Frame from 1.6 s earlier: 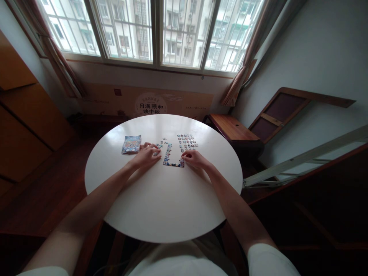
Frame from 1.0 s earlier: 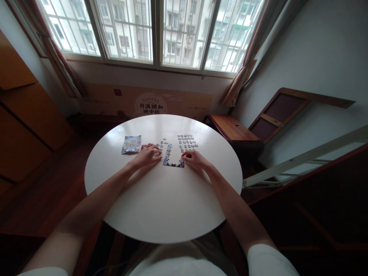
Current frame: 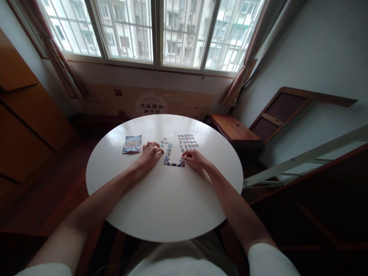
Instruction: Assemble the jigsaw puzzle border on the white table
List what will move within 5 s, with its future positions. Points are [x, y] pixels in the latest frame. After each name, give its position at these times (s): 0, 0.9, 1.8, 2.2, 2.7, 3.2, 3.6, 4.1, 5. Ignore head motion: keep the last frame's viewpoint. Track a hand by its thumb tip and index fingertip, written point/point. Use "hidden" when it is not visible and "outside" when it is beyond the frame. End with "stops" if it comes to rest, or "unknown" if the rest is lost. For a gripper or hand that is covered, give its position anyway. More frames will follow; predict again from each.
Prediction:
small jigsaw edge piece: [163, 153] [162, 151] [162, 152] [170, 152] [173, 156] [177, 154] [183, 154] [183, 158] [182, 160]
left hand: [162, 153]/[164, 153] [163, 154]/[163, 153] [163, 154]/[163, 153] [167, 152]/[168, 151] [174, 158]/[170, 158] [173, 158]/[173, 156] [172, 166]/[174, 164] stops
right hand: [183, 158]/[182, 159] [183, 158]/[182, 159] [183, 158]/[182, 159] [181, 152]/[180, 152] [174, 158]/[175, 157] [179, 154]/[177, 153] [183, 154]/[184, 153] [183, 157]/[182, 157] [183, 158]/[182, 158]

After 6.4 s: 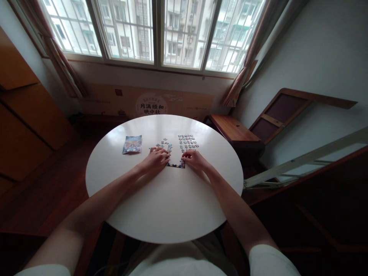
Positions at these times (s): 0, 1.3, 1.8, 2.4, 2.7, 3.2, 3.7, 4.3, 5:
left hand: [169, 160]/[170, 159] [171, 162]/[170, 156] [171, 164]/[170, 159] [171, 164]/[169, 158] [168, 162]/[168, 151] [155, 150]/[152, 143] [169, 164]/[167, 152] [167, 164]/[165, 152] [150, 162]/[152, 149]

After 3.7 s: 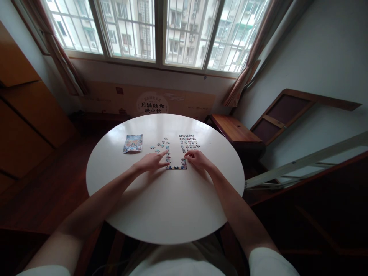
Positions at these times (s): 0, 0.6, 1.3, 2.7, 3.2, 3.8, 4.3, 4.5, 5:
small jigsaw edge piece: [150, 155] [150, 155] [150, 155] [150, 157] [152, 158] [151, 159] [171, 158] [174, 159] [177, 155]
left hand: [169, 164]/[167, 151] [168, 164]/[166, 152] [150, 162]/[152, 149] [151, 160]/[149, 158] [150, 160]/[149, 158] [148, 160]/[150, 159] [170, 159]/[168, 158] [175, 162]/[173, 162] [173, 162]/[173, 159]
right hand: [186, 157]/[184, 158] [186, 157]/[184, 158] [185, 157]/[184, 158] [185, 157]/[184, 158] [185, 157]/[184, 158] [185, 157]/[183, 158] [179, 155]/[178, 156] [175, 161]/[175, 162] [179, 155]/[179, 155]

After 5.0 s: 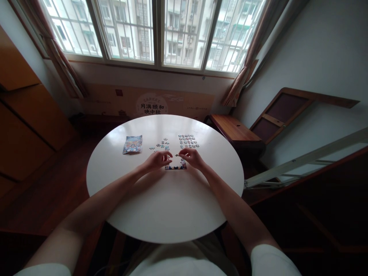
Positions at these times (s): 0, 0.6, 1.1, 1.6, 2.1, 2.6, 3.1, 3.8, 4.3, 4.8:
right hand: [179, 155]/[179, 155] [185, 155]/[183, 155] stops

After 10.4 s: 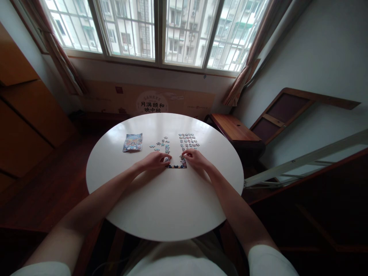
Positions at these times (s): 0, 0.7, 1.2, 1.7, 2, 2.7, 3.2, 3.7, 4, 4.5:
left hand: [170, 163]/[171, 159] [170, 163]/[171, 160] [170, 163]/[171, 160] [170, 163]/[171, 160] [170, 163]/[171, 159] [170, 163]/[171, 159] [170, 163]/[171, 159] [170, 163]/[172, 156] [168, 158]/[168, 151] [169, 162]/[167, 154]

